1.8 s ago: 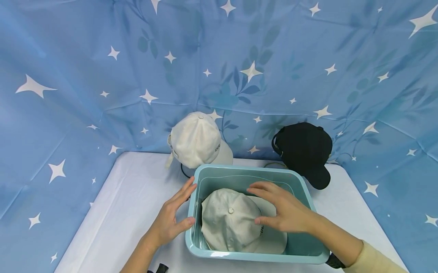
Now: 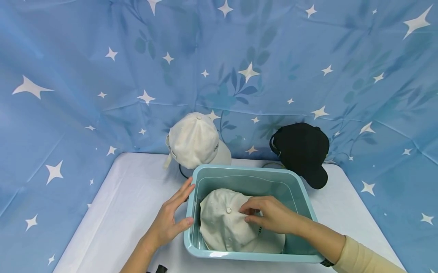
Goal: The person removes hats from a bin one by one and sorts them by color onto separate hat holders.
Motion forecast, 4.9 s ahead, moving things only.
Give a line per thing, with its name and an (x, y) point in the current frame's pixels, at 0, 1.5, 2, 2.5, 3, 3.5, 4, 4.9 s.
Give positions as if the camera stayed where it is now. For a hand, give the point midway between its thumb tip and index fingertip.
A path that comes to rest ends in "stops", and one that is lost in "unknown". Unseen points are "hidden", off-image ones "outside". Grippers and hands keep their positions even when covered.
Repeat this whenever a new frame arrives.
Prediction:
white baseball cap: (238, 221) (242, 218) (244, 215) (247, 212) (248, 208) (250, 200) (250, 192) (238, 164)
right hand: (245, 219) (258, 209) (263, 202) (267, 195) (270, 189) (275, 184) (277, 172) (266, 144)

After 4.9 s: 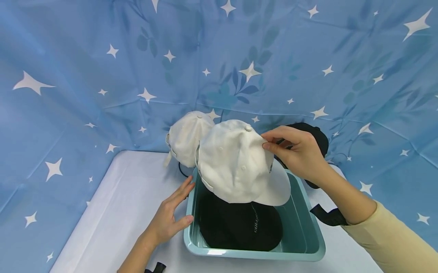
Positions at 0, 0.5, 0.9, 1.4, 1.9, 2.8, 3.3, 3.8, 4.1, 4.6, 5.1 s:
white baseball cap: (240, 163) (235, 146) (231, 134) (217, 125) (206, 123) (201, 130) (199, 134) stops
right hand: (267, 144) (262, 127) (257, 115) (240, 103) (228, 102) (220, 111) (216, 115) (216, 120) (216, 121) (218, 124) (221, 122)

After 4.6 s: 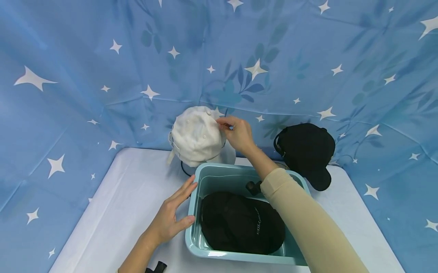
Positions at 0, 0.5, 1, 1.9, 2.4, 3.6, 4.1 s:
right hand: (222, 123) (226, 121) (234, 118) (248, 133) (245, 154) (234, 187) (232, 198)

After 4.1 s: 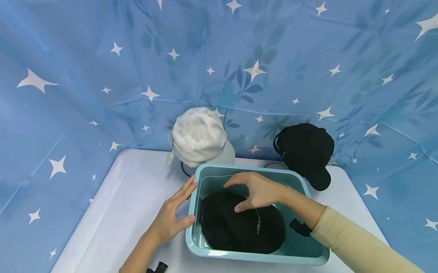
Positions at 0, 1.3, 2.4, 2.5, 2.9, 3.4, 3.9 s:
right hand: (232, 198) (236, 215) (234, 210) (235, 209) (238, 208) (242, 203) (247, 198)

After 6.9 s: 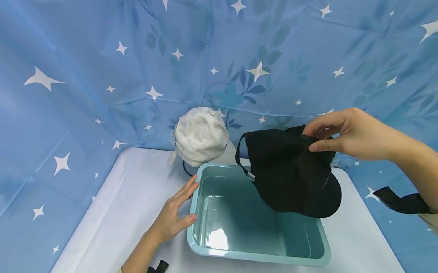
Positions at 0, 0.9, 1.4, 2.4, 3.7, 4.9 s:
black baseball cap: (291, 171) (326, 150) (328, 139) (316, 145) (312, 153) (309, 154)
right hand: (313, 143) (355, 121) (356, 115) (337, 123) (335, 129) (333, 135)

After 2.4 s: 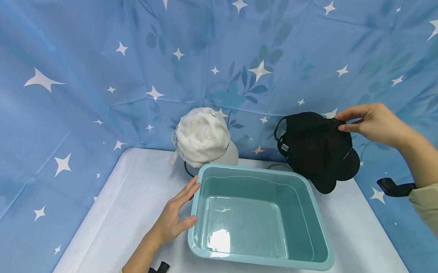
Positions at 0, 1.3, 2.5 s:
black baseball cap: (320, 146) (316, 153) (312, 155)
right hand: (341, 124) (339, 129) (337, 135)

